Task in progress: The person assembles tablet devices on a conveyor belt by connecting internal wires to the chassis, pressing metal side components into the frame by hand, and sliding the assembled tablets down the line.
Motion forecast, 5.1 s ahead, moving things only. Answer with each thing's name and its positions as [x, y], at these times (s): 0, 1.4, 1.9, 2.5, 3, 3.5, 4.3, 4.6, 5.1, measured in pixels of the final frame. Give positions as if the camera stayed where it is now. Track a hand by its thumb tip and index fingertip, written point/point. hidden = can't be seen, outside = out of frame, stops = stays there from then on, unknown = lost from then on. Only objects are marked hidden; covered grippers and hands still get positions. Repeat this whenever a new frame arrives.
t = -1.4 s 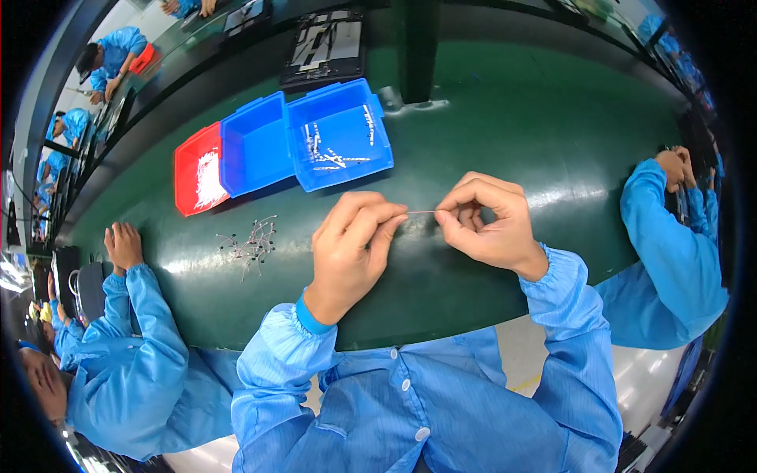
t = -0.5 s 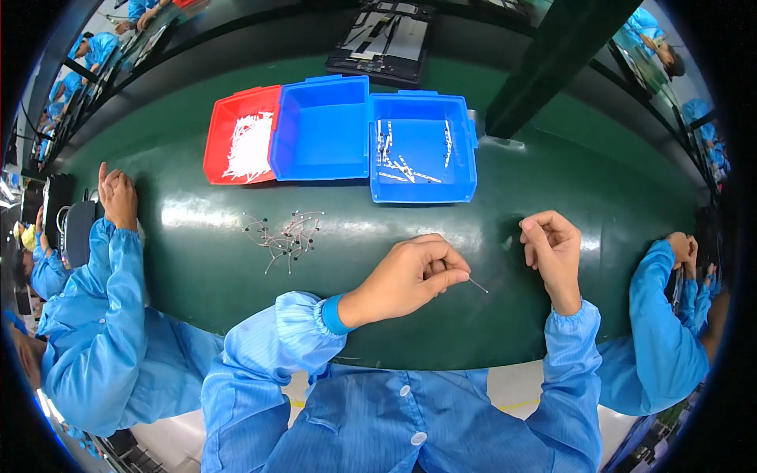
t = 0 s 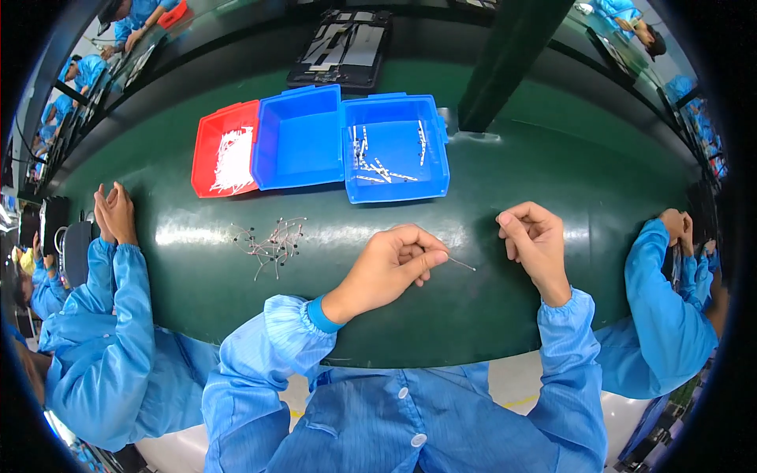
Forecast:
thin wire with black end: [459, 263] [456, 257] [457, 256] [456, 257] [457, 255] [440, 252] [436, 252] [445, 250] [445, 248]
open black tablet chassis: hidden hidden hidden hidden [682, 214] [682, 214] [626, 110] [627, 102] [601, 143]
left hand: [440, 259]/[443, 256] [443, 260]/[450, 249] [445, 259]/[447, 248] [443, 260]/[445, 251] [437, 253]/[440, 247] [429, 251]/[427, 249] [424, 253]/[422, 249] [431, 252]/[428, 248] [434, 250]/[430, 248]
right hand: [503, 215]/[502, 221] [467, 266]/[472, 258] [469, 266]/[473, 258] [468, 266]/[472, 258] [472, 264]/[479, 260] [493, 232]/[494, 233] [631, 139]/[632, 140] [634, 127]/[629, 129] [559, 172]/[556, 171]

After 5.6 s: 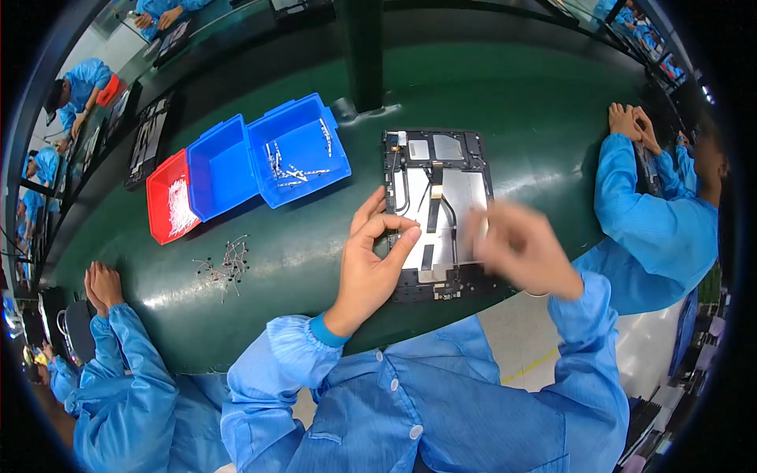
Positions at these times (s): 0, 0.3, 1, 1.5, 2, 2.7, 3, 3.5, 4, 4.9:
thin wire with black end: [423, 227] [435, 219] [362, 275] [371, 262] [362, 247] [363, 248] [362, 249] [372, 246] [374, 243] hidden
open black tablet chassis: [438, 214] [442, 220] [418, 278] stops
left hand: [414, 234]/[411, 226] [426, 227]/[421, 220] [351, 282]/[346, 275] [351, 277]/[339, 249] [353, 249]/[352, 250] [355, 246]/[351, 252] [356, 249]/[349, 253] [357, 250]/[351, 250] [367, 245]/[358, 241] [347, 225]/[340, 222]
right hand: [479, 245]/[468, 218] [461, 152]/[468, 132] [386, 292]/[378, 260] [382, 268]/[384, 260] [380, 254]/[384, 245] [379, 255]/[388, 247] [381, 254]/[383, 247] [392, 252]/[395, 245] [398, 244]/[399, 239] [315, 159]/[316, 154]

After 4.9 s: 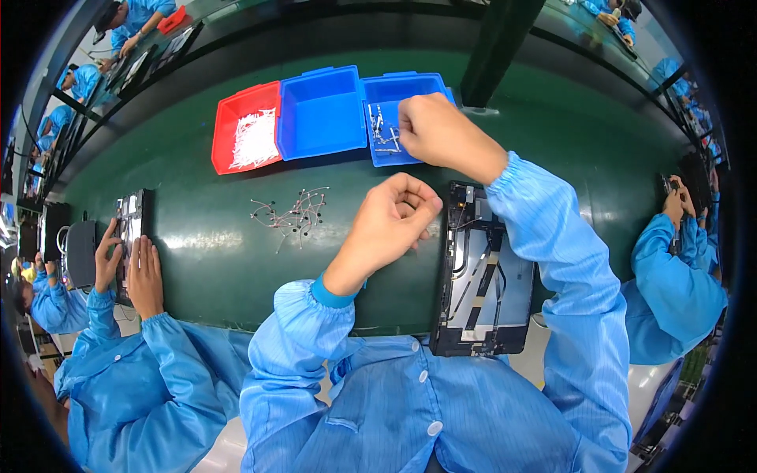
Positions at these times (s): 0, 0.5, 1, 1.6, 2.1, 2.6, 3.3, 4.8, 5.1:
open black tablet chassis: [486, 270] [486, 270] [486, 270] [486, 270] [486, 270] [487, 275] [483, 126] [495, 142] [494, 140]
small silver side-button strip: hidden [448, 189] [449, 192] [456, 209] [523, 163] [522, 234] [580, 178] [570, 189] [565, 188]
left hand: [440, 203]/[431, 199] [433, 202]/[434, 188] [452, 208]/[450, 197] [402, 177]/[404, 181] [337, 166]/[333, 158] [485, 268]/[473, 261] [489, 194]/[498, 169] [498, 201]/[504, 167] [494, 200]/[504, 166]
right hand: [413, 133]/[414, 129] [460, 192]/[460, 188] [460, 193]/[455, 191] [471, 212]/[475, 208] [525, 170]/[525, 168] [529, 237]/[530, 238] [587, 179]/[582, 175] [578, 195]/[581, 203] [575, 181]/[570, 187]

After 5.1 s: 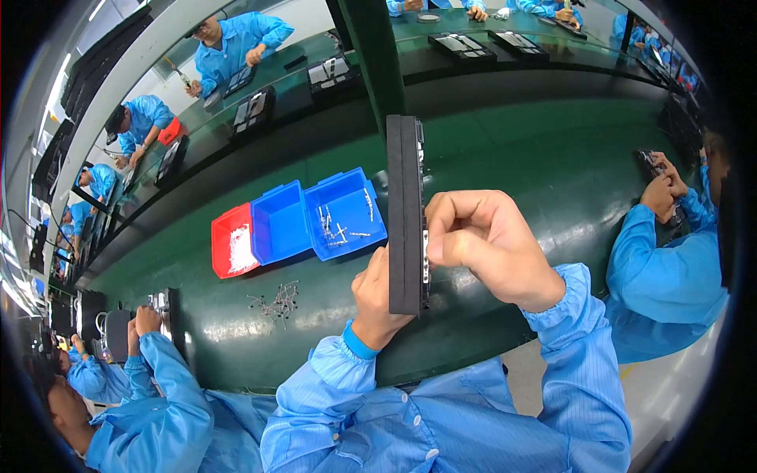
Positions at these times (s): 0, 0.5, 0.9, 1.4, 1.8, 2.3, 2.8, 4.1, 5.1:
open black tablet chassis: [407, 215] [415, 215] [407, 212] [409, 213] [411, 215] [408, 215] [392, 207] [478, 158] [416, 132]
small silver side-button strip: [426, 257] [435, 257] [426, 252] [431, 252] [434, 256] [428, 254] [375, 238] hidden hidden
left hand: [422, 267]/[413, 239] [423, 265]/[407, 225] [420, 264]/[406, 227] [430, 265]/[400, 223] [427, 261]/[399, 221] [420, 263]/[405, 228] [404, 274]/[380, 243] [410, 343]/[404, 318] [257, 291]/[255, 287]
right hand: [435, 246]/[433, 253] [441, 234]/[435, 228] [432, 254]/[432, 210] [437, 275]/[437, 216] [441, 234]/[434, 203] [438, 246]/[430, 209] [405, 263]/[409, 209] [523, 160]/[517, 174] [479, 165]/[471, 161]

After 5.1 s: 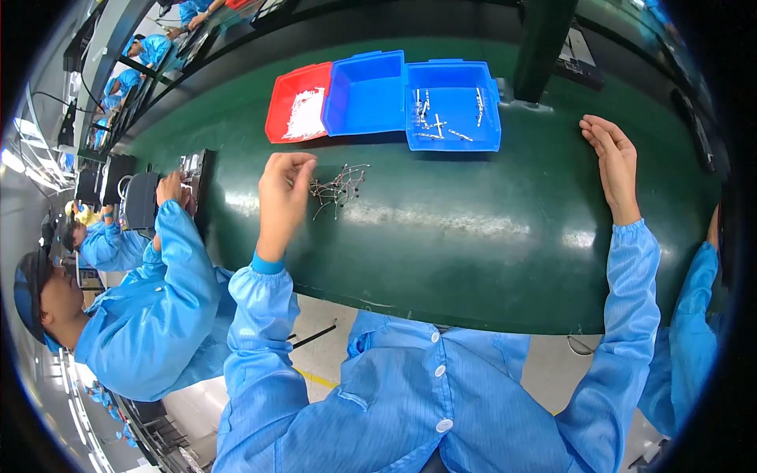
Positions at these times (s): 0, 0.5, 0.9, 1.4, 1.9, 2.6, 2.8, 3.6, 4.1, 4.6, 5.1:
thin wire with black end: [312, 183] [454, 179] [513, 189] [512, 191] stops
left hand: [314, 165]/[312, 160] [434, 164]/[440, 161] [503, 183]/[511, 177] [501, 192]/[507, 185] [502, 195]/[508, 185] [502, 191]/[503, 186] [502, 191]/[502, 186] [505, 193]/[508, 185] [497, 195]/[507, 186] [500, 196]/[506, 183] [501, 201]/[508, 187]
right hand: [597, 125]/[589, 117] [544, 169]/[536, 155] [523, 199]/[515, 188] [522, 202]/[522, 193] [519, 203]/[524, 198] [516, 204]/[520, 200] [516, 203]/[521, 201] [521, 203]/[525, 199] [524, 209]/[530, 206] [531, 209]/[533, 199] [518, 207]/[527, 198]

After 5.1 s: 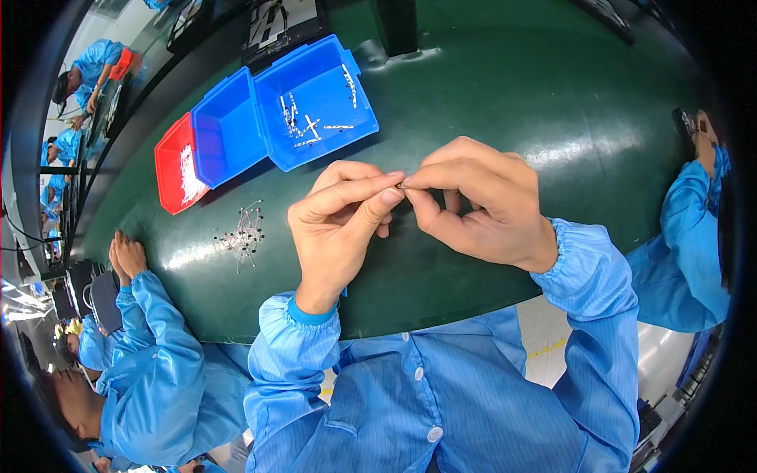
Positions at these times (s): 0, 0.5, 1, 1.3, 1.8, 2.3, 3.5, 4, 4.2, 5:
thin wire with black end: [403, 187] [410, 189] [405, 186] [403, 183] [421, 190] [415, 183] [405, 188] [422, 188] [410, 181] [422, 175]
open black tablet chassis: [607, 19] [607, 19] [607, 19] [607, 19] [607, 19] [607, 19] [607, 19] [607, 19] [607, 19] outside
left hand: [395, 194]/[397, 176] [401, 198]/[402, 178] [397, 193]/[396, 176] [389, 189]/[386, 179] [385, 188]/[385, 178] [397, 190]/[395, 175] [387, 190]/[394, 177] [394, 189]/[391, 179] [384, 183]/[381, 175] [390, 180]/[391, 175]
right hand: [418, 194]/[421, 184] [416, 194]/[427, 190] [417, 191]/[422, 187] [420, 191]/[426, 187] [420, 194]/[424, 177] [423, 191]/[428, 186] [416, 197]/[413, 194] [425, 196]/[428, 190] [432, 190]/[439, 184] outside/[530, 6]

